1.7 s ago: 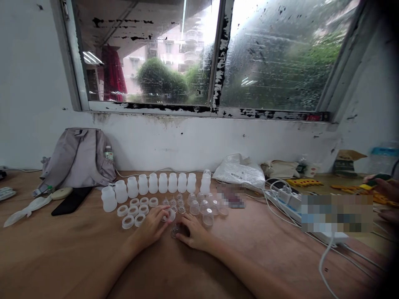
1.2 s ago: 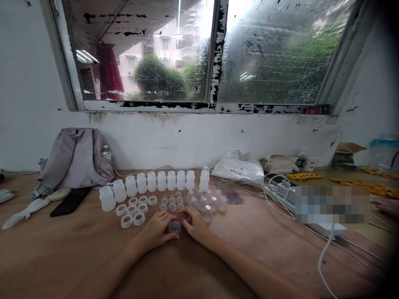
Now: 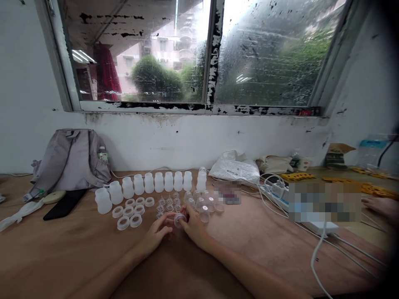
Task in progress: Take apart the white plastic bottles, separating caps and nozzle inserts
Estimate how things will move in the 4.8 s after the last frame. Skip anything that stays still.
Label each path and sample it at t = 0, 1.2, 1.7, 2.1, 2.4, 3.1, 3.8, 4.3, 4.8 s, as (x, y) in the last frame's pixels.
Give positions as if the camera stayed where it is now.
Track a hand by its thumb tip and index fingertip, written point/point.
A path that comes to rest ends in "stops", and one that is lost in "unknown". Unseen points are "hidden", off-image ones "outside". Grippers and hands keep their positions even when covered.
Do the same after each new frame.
white plastic bottle: (188, 181) (187, 181) (188, 183) (178, 216) (177, 214) (175, 216) (174, 218) stops
white screw ring: (179, 219) (164, 209) (161, 208) (162, 208) (162, 209) (164, 212) (163, 215) stops
clear nozzle insert: (178, 221) (160, 210) (157, 209) (157, 209) (158, 209) (160, 212) (158, 214) (160, 212) (165, 209)
left hand: (173, 229)/(179, 216) (161, 207)/(161, 208) (158, 205)/(158, 208) (158, 205)/(158, 208) (158, 206)/(159, 208) (162, 208)/(160, 211) (159, 212)/(159, 203) (160, 209)/(160, 204) (165, 214)/(167, 212)
right hand: (182, 219)/(181, 213) (191, 176)/(188, 171) (193, 182)/(191, 179) (176, 219)/(180, 196) (173, 224)/(174, 206) (176, 223)/(173, 206) (174, 227)/(172, 208) stops

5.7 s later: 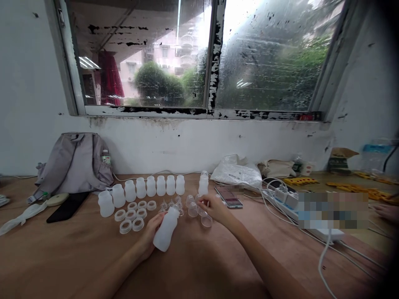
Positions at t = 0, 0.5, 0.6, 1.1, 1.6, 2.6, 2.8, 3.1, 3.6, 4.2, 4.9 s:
white plastic bottle: (165, 232) (166, 237) (166, 237) (169, 233) (169, 233) (171, 233) (170, 230) (170, 229) (191, 180) (194, 185) (194, 185)
white screw ring: (173, 213) (177, 220) (176, 220) (179, 218) (180, 219) (181, 219) (180, 219) (178, 215) (193, 173) (194, 177) hidden
clear nozzle insert: (176, 208) (180, 215) (180, 214) (183, 214) (183, 216) hidden hidden hidden hidden hidden hidden
clear dome cap: (206, 220) (203, 210) (202, 207) (185, 213) (183, 215) (185, 216) (183, 214) (181, 210) (194, 169) (194, 172) hidden
left hand: (165, 212)/(170, 212) (173, 225)/(174, 216) (174, 228)/(174, 215) (177, 231)/(174, 216) (178, 233)/(174, 217) (178, 234)/(174, 217) (177, 233)/(174, 217) (173, 227)/(172, 214) (158, 216)/(157, 203) (152, 216)/(149, 204) (152, 215)/(152, 206)
right hand: (199, 203)/(198, 206) (199, 207)/(202, 205) (197, 199)/(200, 201) (187, 210)/(184, 207) (185, 210)/(185, 213) (182, 210)/(189, 215) (181, 210)/(184, 214) (179, 206)/(180, 209) (194, 168)/(194, 164) (195, 172)/(194, 170) (187, 179)/(185, 178)

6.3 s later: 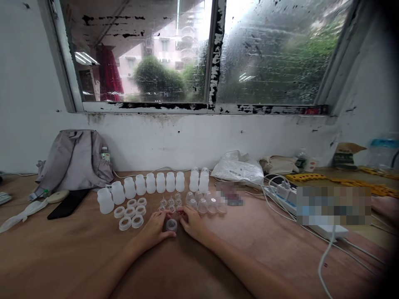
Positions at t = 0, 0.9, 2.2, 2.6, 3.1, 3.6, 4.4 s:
white plastic bottle: (180, 182) (180, 182) (180, 182) (180, 182) (179, 182) (182, 208) (183, 209)
white screw ring: (171, 224) (183, 208) (182, 212) (166, 200) (165, 199) (165, 202) (172, 205)
clear nozzle insert: (171, 226) (182, 210) (178, 211) (163, 201) (162, 200) (162, 202) (167, 204)
left hand: (176, 236)/(174, 215) (181, 212)/(182, 208) (179, 210)/(179, 208) (162, 197)/(164, 201) (161, 196)/(164, 200) (162, 198)/(165, 203) (169, 206)/(166, 193)
right hand: (184, 218)/(177, 214) (186, 209)/(185, 209) (185, 212)/(181, 208) (181, 184)/(184, 176) (178, 183)/(183, 178) (184, 213)/(184, 201) (185, 215)/(183, 201)

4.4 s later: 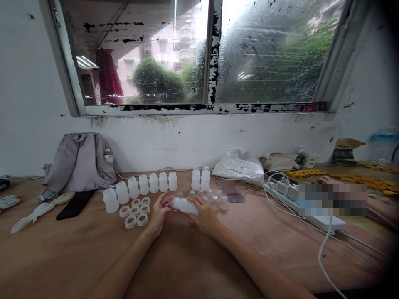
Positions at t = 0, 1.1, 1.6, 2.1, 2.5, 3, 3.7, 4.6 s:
white plastic bottle: (186, 207) (185, 211) (191, 216) (177, 208) (174, 214) (178, 219) stops
white screw ring: (175, 203) (175, 205) (179, 206) (171, 195) (178, 199) (185, 205) (189, 204) (189, 204)
clear nozzle insert: (170, 203) (171, 202) (175, 203) (168, 189) (180, 191) (188, 199) (192, 198) (192, 199)
clear dome cap: (194, 205) (194, 205) (194, 205) (194, 205) (192, 207) (195, 195) (192, 198) (192, 198)
left hand: (172, 204)/(169, 192) (175, 203)/(178, 204) (179, 206)/(180, 202) (173, 201)/(176, 196) (173, 201)/(177, 200) (186, 212)/(184, 207) (187, 216)/(185, 207) (188, 217)/(185, 208)
right hand: (188, 212)/(186, 199) (183, 217)/(183, 202) (188, 212)/(185, 215) (192, 201)/(189, 201) (193, 203)/(195, 199) (202, 190)/(201, 185) (193, 198)/(192, 196) (193, 199)/(192, 198)

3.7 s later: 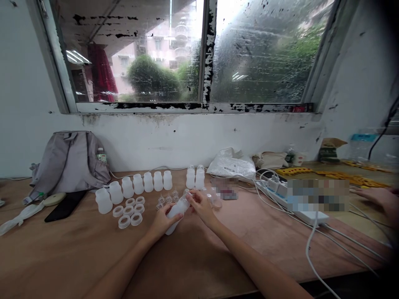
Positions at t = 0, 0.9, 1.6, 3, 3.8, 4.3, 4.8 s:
white plastic bottle: (175, 218) (175, 217) (175, 215) (180, 175) (181, 179) stops
white screw ring: (184, 203) (184, 203) (183, 204) (181, 168) (182, 171) stops
clear nozzle insert: (187, 197) (187, 197) hidden hidden hidden hidden (181, 168)
clear dome cap: (187, 196) (187, 196) (186, 199) (183, 163) (182, 167) stops
left hand: (182, 214)/(180, 206) (182, 215)/(180, 206) (182, 215)/(178, 204) (152, 198)/(154, 193) (142, 201)/(143, 201) (142, 201)/(142, 201) (147, 206)/(141, 202)
right hand: (188, 196)/(187, 194) (187, 197)/(187, 196) (185, 200)/(186, 199) (180, 165)/(180, 159) (180, 169)/(180, 164) (177, 178)/(175, 175) (178, 209)/(174, 206)

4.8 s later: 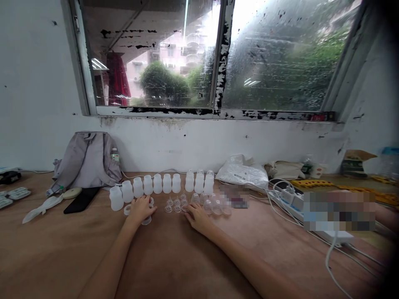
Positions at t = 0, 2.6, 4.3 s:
white plastic bottle: (176, 184) (176, 184) (178, 192)
clear nozzle insert: (186, 208) (191, 213) (197, 201)
left hand: (156, 207)/(150, 203) (190, 213)/(190, 211) (179, 185)/(181, 183)
right hand: (187, 213)/(183, 209) (193, 212)/(193, 210) (200, 200)/(196, 192)

